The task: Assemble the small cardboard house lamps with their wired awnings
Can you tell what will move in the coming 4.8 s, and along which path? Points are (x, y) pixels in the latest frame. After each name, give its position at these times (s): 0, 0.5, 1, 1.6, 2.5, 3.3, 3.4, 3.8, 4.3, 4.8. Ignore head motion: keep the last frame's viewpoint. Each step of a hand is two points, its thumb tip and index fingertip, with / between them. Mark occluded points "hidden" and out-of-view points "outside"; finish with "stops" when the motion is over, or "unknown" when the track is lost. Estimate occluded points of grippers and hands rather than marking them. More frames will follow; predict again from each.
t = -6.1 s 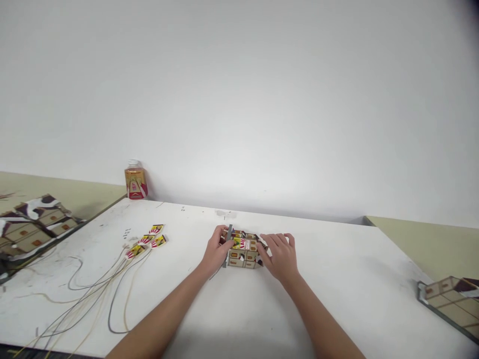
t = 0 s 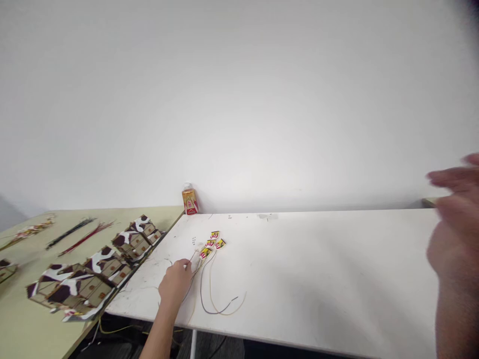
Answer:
small cardboard house with snowy roof: hidden hidden outside outside (476, 253) (307, 233) (303, 229) (287, 223) stops
yellow and red striped awning with wires: (196, 255) (218, 215) (330, 257) (360, 278) outside (354, 263) (341, 255) hidden hidden hidden
left hand: (190, 262)/(190, 263) (205, 222)/(205, 215) (319, 243)/(323, 245) (340, 269)/(355, 268) (331, 265)/(340, 247) (315, 246)/(284, 221) (308, 240)/(279, 220) (282, 221)/(271, 221) (285, 225)/(271, 219) (290, 228)/(275, 218)

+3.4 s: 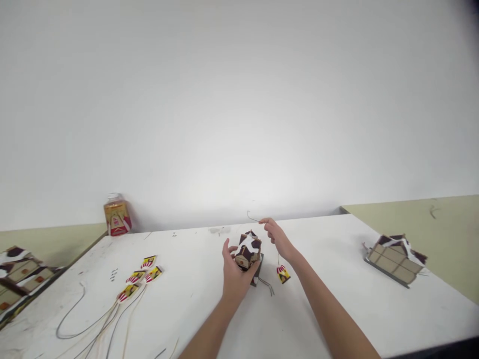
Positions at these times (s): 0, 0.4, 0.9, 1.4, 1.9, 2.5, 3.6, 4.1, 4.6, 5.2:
small cardboard house with snowy roof: (248, 253) (234, 246) (232, 247) (234, 248) stops
left hand: (256, 260)/(229, 240) (232, 241)/(221, 241) (235, 246)/(221, 239) (239, 249)/(225, 238) (241, 251)/(226, 237) (243, 250)/(229, 237) (243, 248)/(231, 235) stops
right hand: (267, 225)/(261, 227) (260, 237)/(257, 243) (249, 251)/(247, 253) (249, 253)/(246, 256) (250, 255)/(245, 257) (257, 258)/(247, 258) (256, 265)/(247, 258) (251, 265)/(249, 258) (256, 259)/(248, 256) (257, 259)/(249, 258)

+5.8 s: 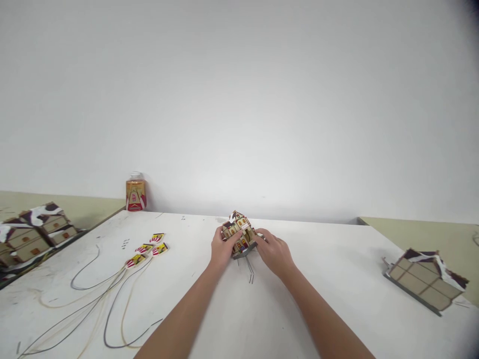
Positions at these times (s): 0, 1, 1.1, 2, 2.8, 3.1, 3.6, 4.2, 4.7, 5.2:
yellow and red striped awning with wires: hidden hidden hidden (262, 227) (265, 231) (264, 231) (259, 232) (254, 235) stops
left hand: (241, 230)/(231, 224) (235, 228)/(227, 227) (235, 228)/(226, 227) (243, 230)/(232, 224) (246, 233)/(237, 226) (246, 234)/(237, 226) (242, 232)/(234, 225) (245, 237)/(231, 224) (247, 238)/(239, 232) (249, 238)/(237, 228)
right hand: (263, 241)/(254, 237) (261, 238)/(259, 239) (265, 235)/(263, 237) (268, 230)/(273, 235) (267, 231)/(271, 229) (267, 231)/(269, 228) (258, 236)/(260, 228) (253, 241)/(258, 236) (254, 241)/(260, 239) (254, 241)/(257, 242)

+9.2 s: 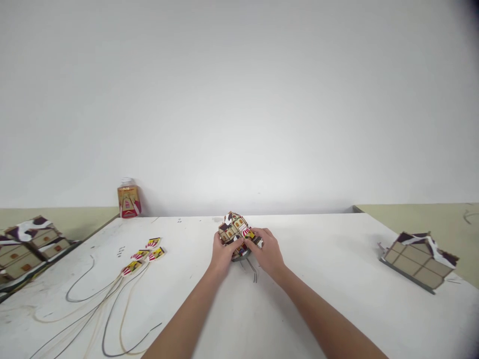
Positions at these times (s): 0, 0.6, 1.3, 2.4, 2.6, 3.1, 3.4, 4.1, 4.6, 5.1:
small cardboard house with snowy roof: (236, 235) (234, 236) (226, 237) (236, 235) (236, 235) (236, 235) (236, 235) (237, 236) (244, 240) (241, 242)
yellow and red striped awning with wires: (249, 233) (248, 235) (239, 236) (248, 233) (248, 234) (249, 235) (249, 235) (249, 237) (249, 245) (246, 247)
right hand: (248, 239)/(249, 231) (248, 238)/(247, 230) (242, 241)/(239, 233) (250, 238)/(248, 232) (249, 238)/(249, 234) (249, 238)/(249, 233) (250, 236)/(248, 234) (251, 236)/(254, 233) (250, 241)/(251, 234) (247, 242)/(246, 238)

